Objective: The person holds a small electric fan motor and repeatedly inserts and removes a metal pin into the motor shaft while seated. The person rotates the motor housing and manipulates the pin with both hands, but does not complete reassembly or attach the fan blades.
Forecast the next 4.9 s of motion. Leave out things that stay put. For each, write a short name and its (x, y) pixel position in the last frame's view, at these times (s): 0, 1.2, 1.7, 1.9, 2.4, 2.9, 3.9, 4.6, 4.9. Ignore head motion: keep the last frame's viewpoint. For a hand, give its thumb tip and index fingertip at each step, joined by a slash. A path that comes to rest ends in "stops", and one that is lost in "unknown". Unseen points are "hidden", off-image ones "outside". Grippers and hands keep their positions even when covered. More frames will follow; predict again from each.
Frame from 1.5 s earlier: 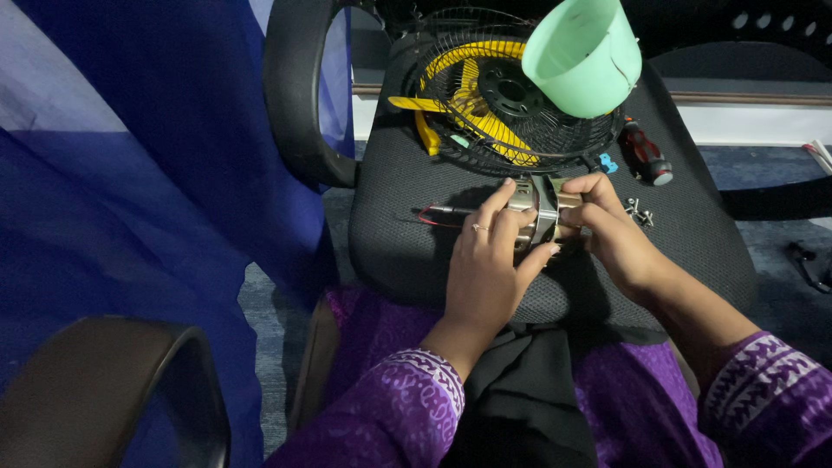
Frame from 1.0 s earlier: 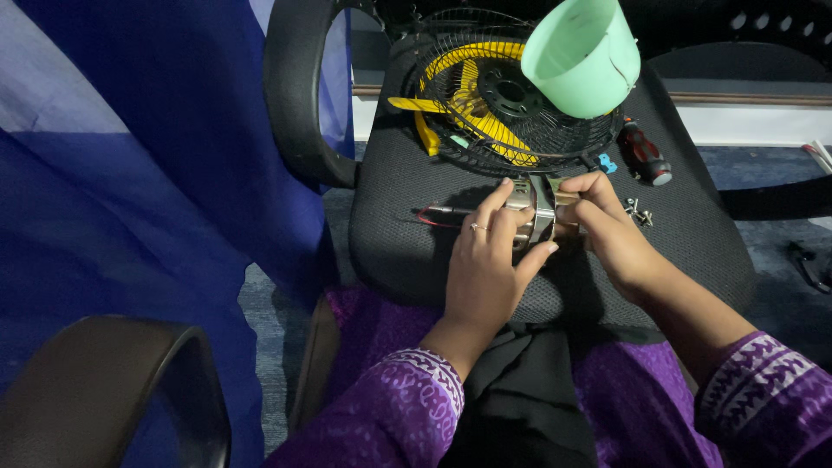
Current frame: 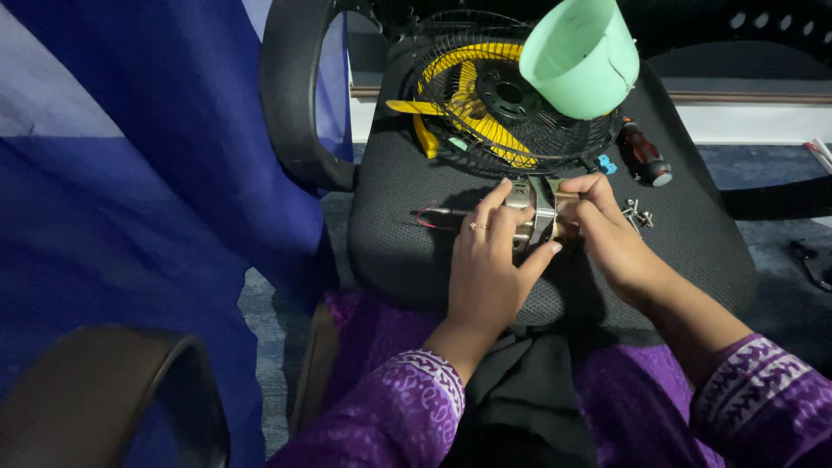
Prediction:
left hand: (555, 248)/(525, 214) (552, 248)/(527, 212) (553, 249)/(528, 214) (553, 247)/(530, 211) (552, 250)/(529, 212) (556, 244)/(525, 208) (532, 219)/(501, 188) stops
right hand: (567, 206)/(562, 189) (574, 208)/(566, 190) (573, 210)/(568, 189) (574, 204)/(567, 187) (572, 209)/(567, 188) (568, 209)/(566, 188) (574, 222)/(567, 187) stops

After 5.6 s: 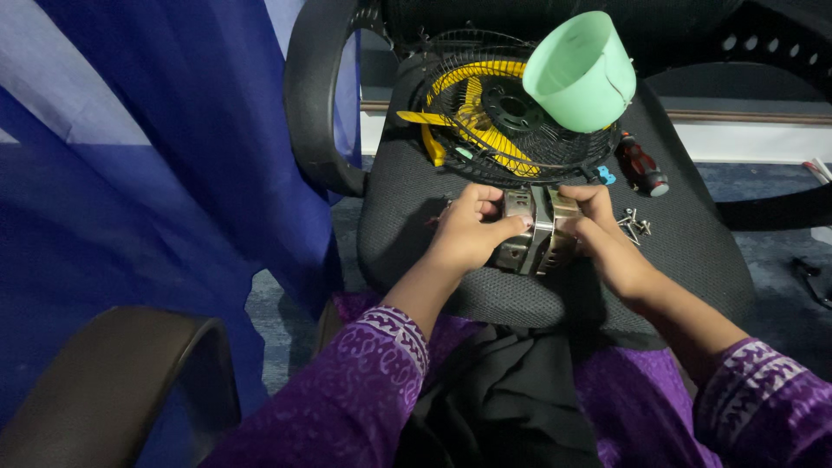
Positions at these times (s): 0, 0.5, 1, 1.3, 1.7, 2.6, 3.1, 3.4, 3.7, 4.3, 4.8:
left hand: (525, 224)/(498, 197) (525, 222)/(500, 195) (526, 224)/(501, 195) (525, 222)/(500, 194) (526, 222)/(501, 195) (522, 211)/(495, 218) (533, 212)/(507, 223) stops

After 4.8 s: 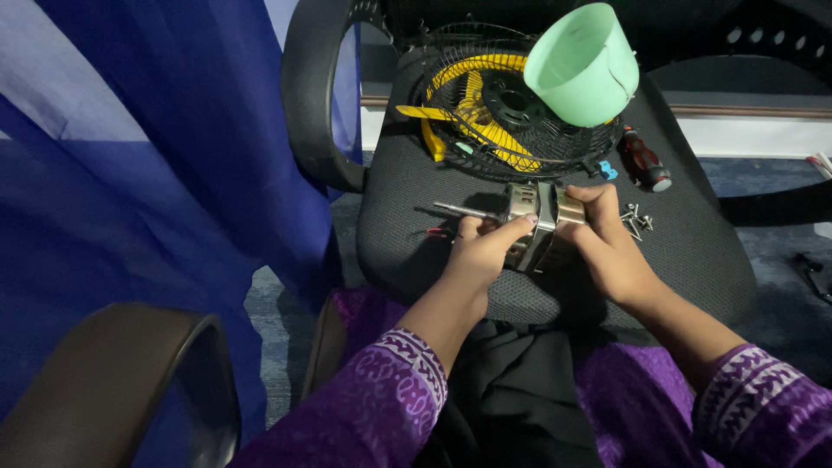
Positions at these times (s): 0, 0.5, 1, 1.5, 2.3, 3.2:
left hand: (532, 219)/(506, 219) (530, 220)/(506, 220) (531, 218)/(508, 218) (530, 220)/(505, 220) (552, 221)/(518, 221) (555, 244)/(543, 189)
right hand: (565, 226)/(572, 199) (566, 234)/(571, 198) (565, 228)/(571, 196) (574, 216)/(569, 192) (597, 213)/(587, 199) (593, 214)/(576, 209)

